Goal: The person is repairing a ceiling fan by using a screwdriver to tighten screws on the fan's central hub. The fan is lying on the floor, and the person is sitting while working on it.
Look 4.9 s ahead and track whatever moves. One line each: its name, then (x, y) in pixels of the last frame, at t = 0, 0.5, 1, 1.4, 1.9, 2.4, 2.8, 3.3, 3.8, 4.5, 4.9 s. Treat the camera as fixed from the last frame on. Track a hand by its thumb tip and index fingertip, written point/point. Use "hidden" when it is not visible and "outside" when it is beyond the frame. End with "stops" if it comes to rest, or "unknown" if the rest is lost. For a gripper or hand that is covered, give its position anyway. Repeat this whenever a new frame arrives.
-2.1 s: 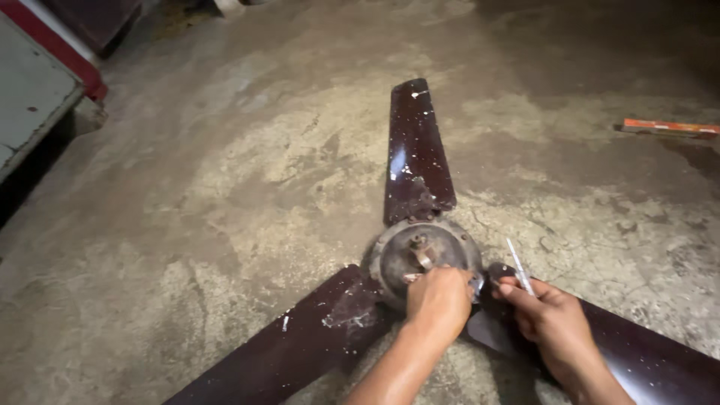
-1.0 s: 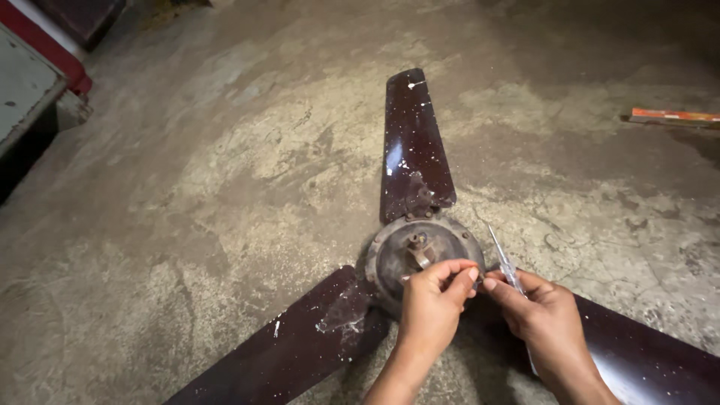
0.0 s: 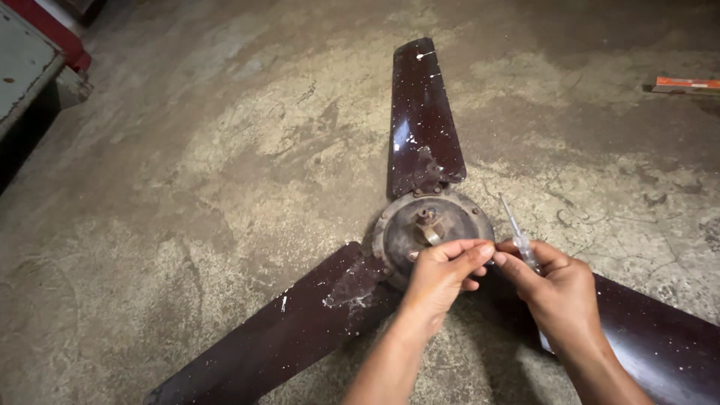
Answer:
dark brown three-blade ceiling fan: (432, 236) (432, 236) (432, 236) (432, 236) (432, 236) (432, 236) (432, 236) (435, 258) (431, 266) (436, 267) (432, 260)
clear-handled screwdriver: (522, 241) (538, 246) (522, 247) (637, 169) (631, 179) (625, 203) (541, 256) (528, 254) (534, 264) (561, 259) (552, 258)
small rusty screw: (495, 250) (501, 249) (503, 247) (535, 237) (574, 226) (610, 215) stops
left hand: (485, 249)/(493, 247) (491, 248)/(499, 248) (495, 250)/(504, 257) (574, 188)/(574, 196) (593, 217)/(591, 187) (549, 222)/(555, 201) (469, 222)/(430, 188) (459, 234)/(412, 209) (450, 236)/(408, 214) stops
right hand: (502, 260)/(500, 251) (509, 258)/(508, 251) (518, 262)/(513, 250) (624, 181)/(640, 184) (626, 192)/(636, 182) (624, 217)/(615, 224) (544, 259)/(547, 254) (533, 264)/(543, 251) (540, 272)/(531, 260) (554, 268)/(555, 255) (541, 265)/(545, 254)

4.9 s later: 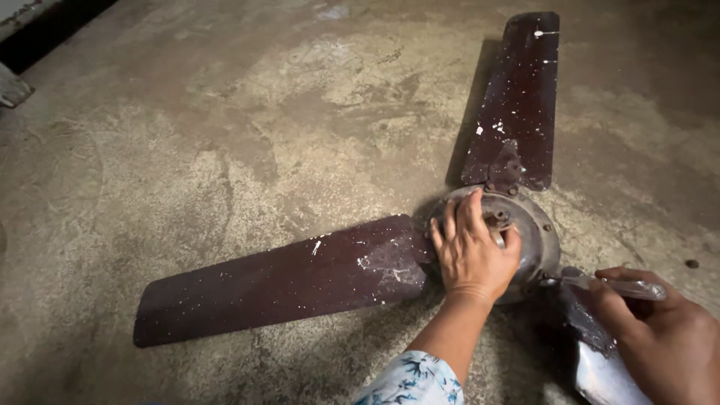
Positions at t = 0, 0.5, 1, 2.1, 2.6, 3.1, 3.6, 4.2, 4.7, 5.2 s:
clear-handled screwdriver: (616, 287) (605, 281) (599, 297) (602, 296) (601, 298) (605, 288) (609, 289) (604, 293) (602, 290) (603, 286)
right hand: (602, 290)/(607, 281) (584, 284)/(599, 282) (576, 302)/(574, 289) (572, 287)/(583, 286) (578, 306)/(579, 298) (585, 287)/(613, 286) (590, 302)/(608, 284) (591, 308)/(596, 288) (577, 300)/(586, 290) (586, 290)/(612, 284)

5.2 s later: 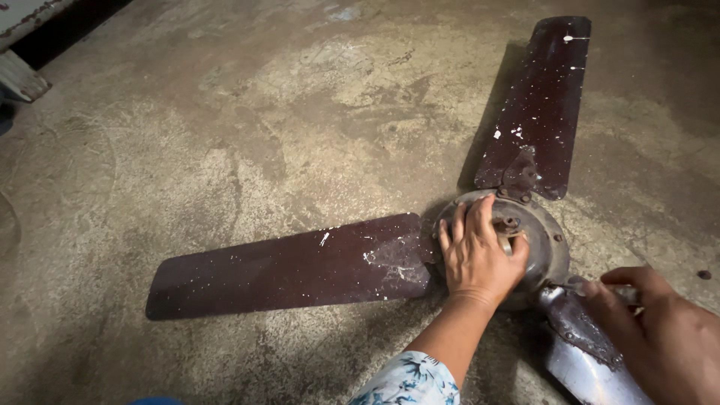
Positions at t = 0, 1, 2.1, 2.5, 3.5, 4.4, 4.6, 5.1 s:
clear-handled screwdriver: (610, 292) (592, 300) (598, 295) (601, 290) (601, 287) (592, 293) (588, 292) (597, 294)
right hand: (593, 297)/(619, 291) (600, 307)/(603, 291) (590, 296)/(621, 279) (585, 295)/(605, 269) (614, 284)/(622, 265) (614, 287)/(621, 268) (590, 298)/(604, 271) (588, 299)/(610, 272)

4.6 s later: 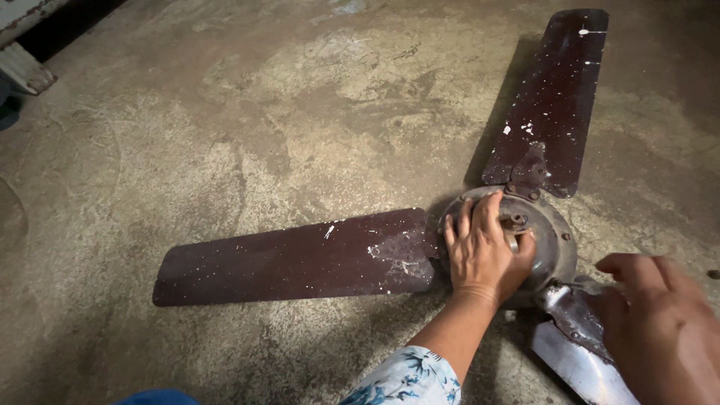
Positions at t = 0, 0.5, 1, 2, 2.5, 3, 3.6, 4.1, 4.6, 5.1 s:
clear-handled screwdriver: (599, 288) (607, 291) (607, 289) (615, 271) (602, 265) (613, 273) (606, 271) (606, 275) (611, 274) (605, 273)
right hand: (600, 294)/(615, 267) (598, 295)/(621, 268) (599, 292)/(621, 266) (605, 268)/(631, 259) (608, 261)/(628, 255) (633, 274)/(639, 263) (610, 272)/(630, 258) (621, 279)/(628, 262) (633, 275)/(630, 255) (616, 270)/(633, 253)

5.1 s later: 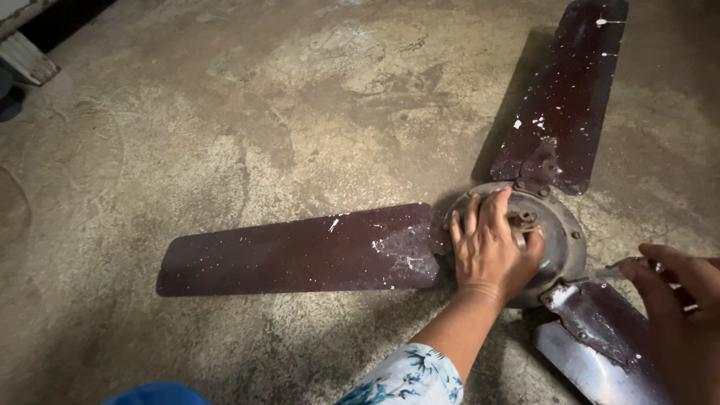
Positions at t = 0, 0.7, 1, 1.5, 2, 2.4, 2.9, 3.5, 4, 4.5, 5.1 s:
clear-handled screwdriver: (616, 272) (610, 276) (624, 276) (611, 279) (614, 279) (615, 281) (621, 280) (622, 281) stops
right hand: (629, 270)/(647, 252) (622, 272)/(633, 261) (642, 278)/(645, 264) (605, 294)/(608, 273) (631, 270)/(624, 262) (630, 286)/(620, 271) (626, 277)/(645, 258) (625, 291)/(645, 267) (641, 300)/(640, 277) (619, 298)/(634, 272) (631, 290)/(639, 269)

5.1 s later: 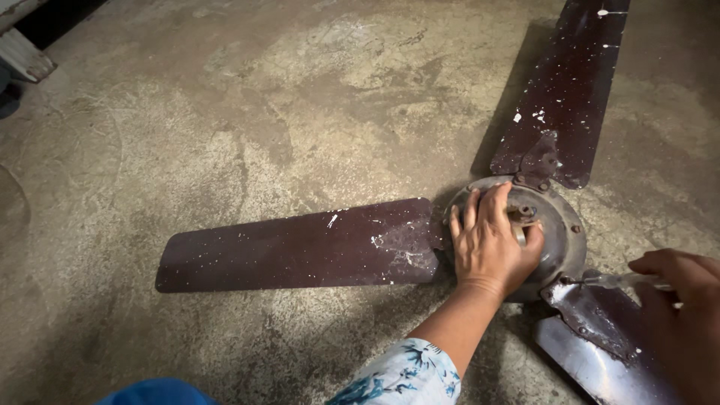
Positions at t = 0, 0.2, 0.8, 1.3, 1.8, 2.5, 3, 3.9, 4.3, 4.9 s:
right hand: (633, 285)/(642, 264) (634, 279)/(635, 267) (640, 276)/(646, 259) (630, 270)/(643, 256) (654, 275)/(668, 255) (649, 276)/(658, 258) (653, 274)/(659, 260) (638, 285)/(638, 263) (639, 283)/(642, 253) (641, 289)/(638, 264)

